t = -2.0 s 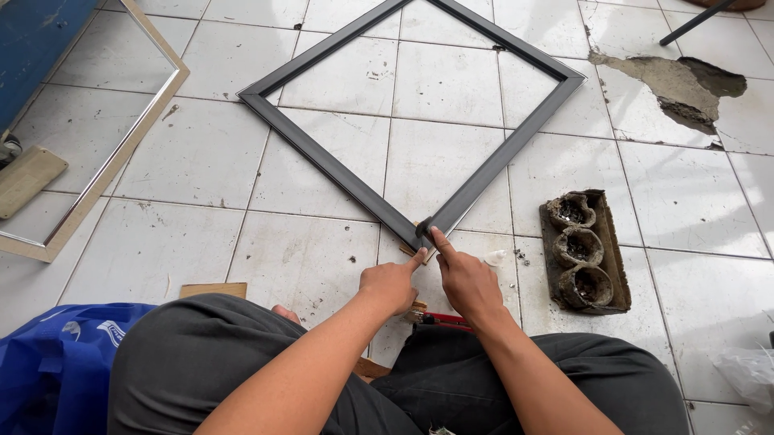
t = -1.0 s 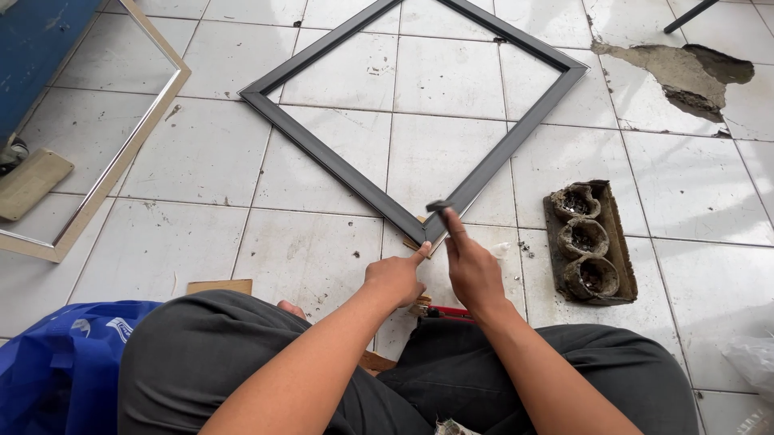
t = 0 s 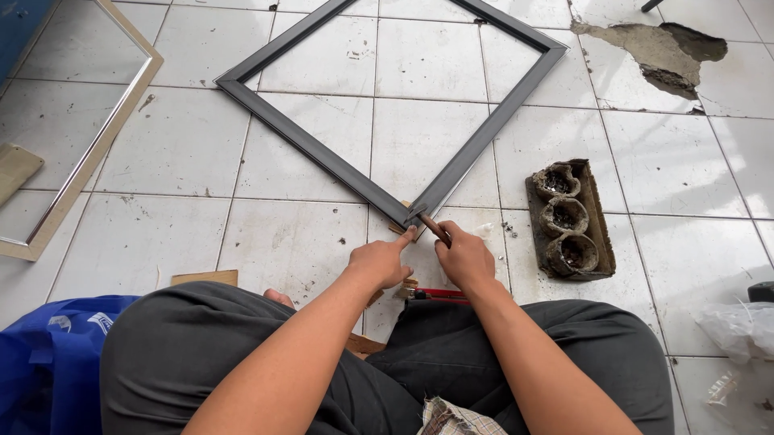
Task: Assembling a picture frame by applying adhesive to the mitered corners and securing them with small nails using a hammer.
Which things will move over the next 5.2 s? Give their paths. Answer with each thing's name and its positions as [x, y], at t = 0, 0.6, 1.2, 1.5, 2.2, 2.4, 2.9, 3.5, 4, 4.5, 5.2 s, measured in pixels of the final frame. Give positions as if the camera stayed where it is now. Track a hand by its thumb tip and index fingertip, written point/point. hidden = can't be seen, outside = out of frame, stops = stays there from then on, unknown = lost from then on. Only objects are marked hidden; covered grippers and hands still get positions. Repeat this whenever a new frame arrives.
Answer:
wooden-handled hammer: [443, 237] [426, 273] [426, 269] [426, 269] [426, 269] [426, 269] [426, 269] [426, 269] [426, 269] [424, 273] [442, 247]
left hand: [409, 269]/[409, 232] [385, 242]/[380, 247] [390, 247]/[381, 232] [390, 247]/[381, 231] [398, 264]/[400, 235] [397, 266]/[399, 236] [401, 265]/[400, 236] [402, 266]/[400, 236] [400, 267]/[398, 237] [374, 236]/[370, 231] [391, 273]/[402, 240]
right hand: [439, 244]/[438, 231] [421, 283]/[415, 266] [516, 262]/[514, 253] [502, 255]/[507, 264] [427, 211]/[431, 208] [413, 219]/[414, 216] [409, 221]/[401, 215] [412, 221]/[405, 199] [410, 220]/[409, 199] [399, 279]/[403, 270] [435, 246]/[426, 219]

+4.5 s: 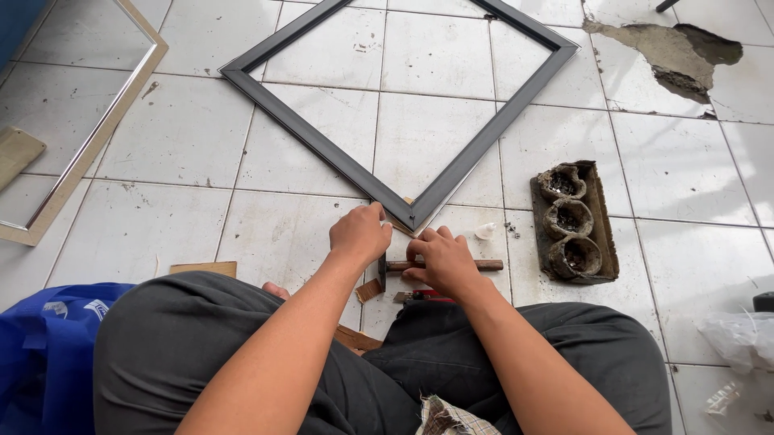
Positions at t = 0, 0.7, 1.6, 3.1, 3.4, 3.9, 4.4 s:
wooden-handled hammer: [432, 266] [451, 239] [447, 243] [445, 247] [445, 249] [452, 253] [439, 267]
left hand: [383, 226]/[379, 222] [399, 264]/[411, 232] [399, 267]/[411, 235] [400, 268]/[409, 236] [401, 269]/[411, 236] [412, 292]/[423, 254] [402, 261]/[399, 233]
right hand: [408, 270]/[411, 261] [445, 238]/[437, 210] [439, 241]/[428, 213] [437, 243]/[429, 212] [438, 244]/[427, 216] [442, 252]/[439, 238] [438, 258]/[432, 247]

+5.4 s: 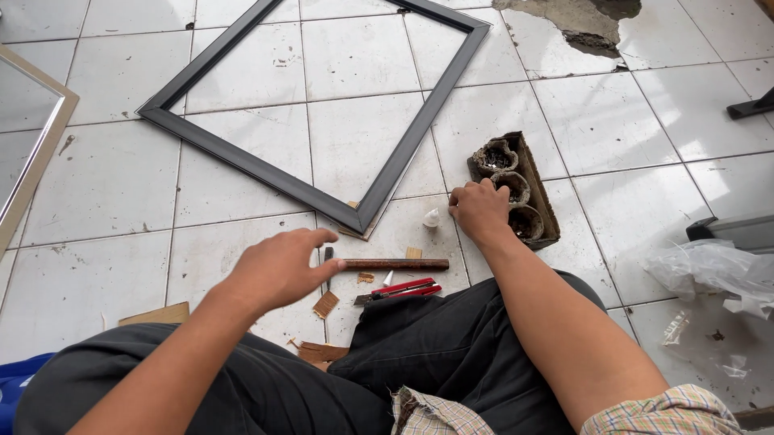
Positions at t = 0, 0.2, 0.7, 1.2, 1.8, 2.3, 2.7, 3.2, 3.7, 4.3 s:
left hand: [334, 262]/[331, 240] [305, 254]/[293, 238] [346, 277]/[342, 244] [352, 278]/[348, 248] [360, 278]/[360, 254] [356, 284]/[353, 261] [355, 285]/[353, 260] [353, 291]/[353, 260] stops
right hand: [454, 209]/[456, 206] [459, 167]/[462, 164] [360, 217]/[352, 212] [362, 220]/[354, 207] [361, 222]/[355, 217] [356, 227]/[355, 223] [350, 226]/[347, 214] [353, 223]/[357, 223] [351, 223]/[352, 219] [353, 221]/[343, 202]

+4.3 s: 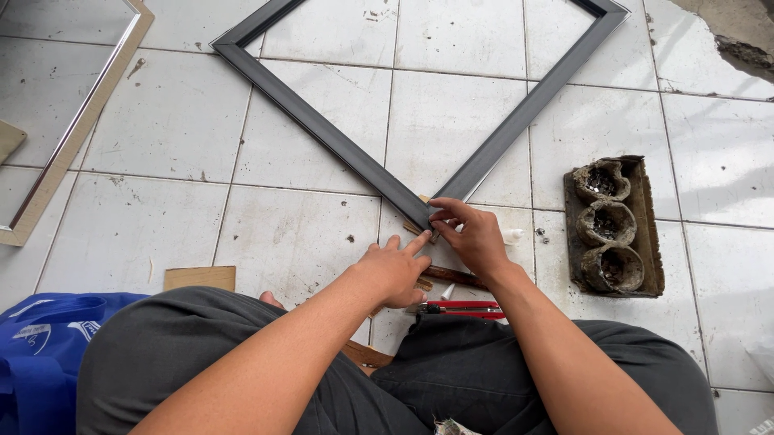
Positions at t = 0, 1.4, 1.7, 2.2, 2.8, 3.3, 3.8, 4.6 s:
wooden-handled hammer: [446, 274] [447, 289] [475, 273] [475, 269] [467, 278] [485, 266] [475, 279] [471, 275]
left hand: [420, 296]/[422, 262] [395, 254]/[378, 229] [398, 267]/[392, 238] [425, 303]/[418, 274] [436, 317]/[411, 288] [439, 316]/[416, 288] [443, 315]/[416, 284] [447, 310]/[420, 282]
right hand: [436, 223]/[431, 200] [430, 287]/[436, 276] [457, 266]/[469, 254] [467, 263]/[463, 235] [457, 267]/[443, 233] [472, 255]/[475, 214] [464, 268]/[452, 233] [460, 265]/[452, 228]

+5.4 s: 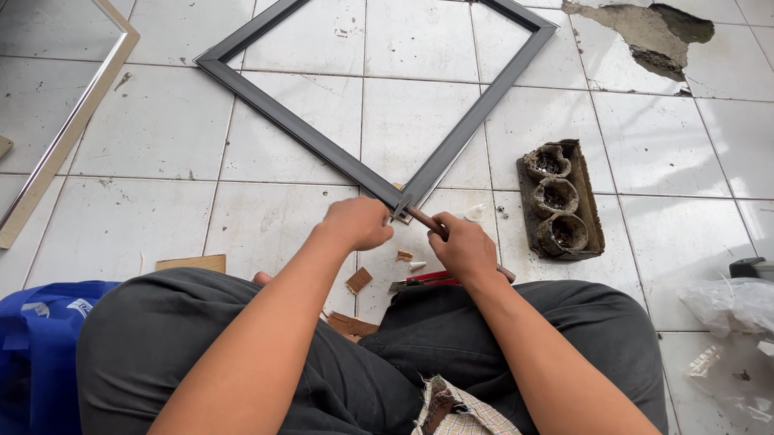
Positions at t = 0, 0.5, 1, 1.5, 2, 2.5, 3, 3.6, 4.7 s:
dark gray picture frame: [381, 60] [385, 42] [393, 32] [395, 31] [400, 24] [404, 2] outside outside [451, 29]
wooden-handled hammer: [443, 233] [409, 248] stops
left hand: [386, 229]/[373, 237] [388, 193]/[385, 174] [381, 203]/[402, 178] [391, 196]/[408, 173] [372, 147]/[328, 156] [350, 105]/[340, 109] [330, 100]/[333, 94] [401, 157]/[398, 153] [414, 129]/[421, 119]
right hand: [435, 233]/[434, 222] [408, 221]/[406, 223] [426, 195]/[432, 186] [443, 174]/[449, 179] [445, 159]/[436, 154] [427, 149]/[421, 140] [592, 94]/[569, 88] [542, 112]/[545, 101] [465, 131]/[472, 124]

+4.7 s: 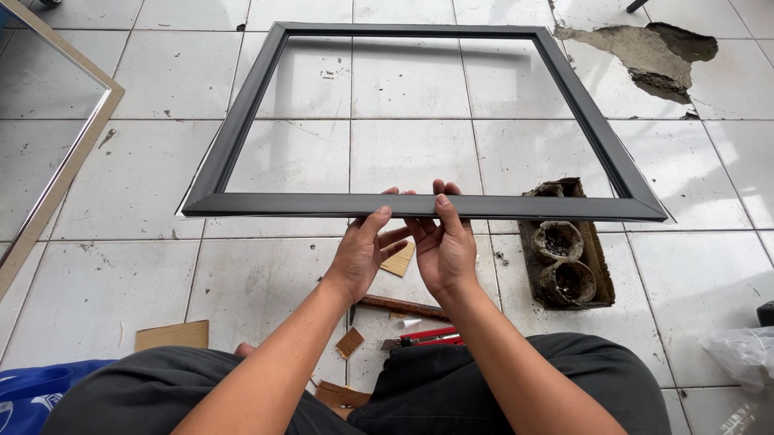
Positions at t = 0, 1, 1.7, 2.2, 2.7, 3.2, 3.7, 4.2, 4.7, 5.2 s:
dark gray picture frame: [418, 106] [368, 116] [363, 55] [353, 85] [342, 94] [339, 105] [338, 106] stops
left hand: [388, 206]/[397, 187] [318, 195]/[311, 178] [329, 170]/[328, 163] [336, 198]/[328, 184] [326, 208]/[318, 199] [320, 208]/[302, 216] [318, 211]/[301, 219] [357, 267]/[365, 230] [379, 315]/[384, 280] [379, 313]/[381, 277]
right hand: [445, 200]/[452, 190] [571, 193]/[553, 211] [479, 204]/[481, 199] [414, 226]/[417, 209] [402, 223]/[404, 206] [408, 233]/[420, 231] [421, 240]/[427, 232] [592, 201]/[576, 199] [521, 266]/[514, 256] [504, 264]/[504, 261]

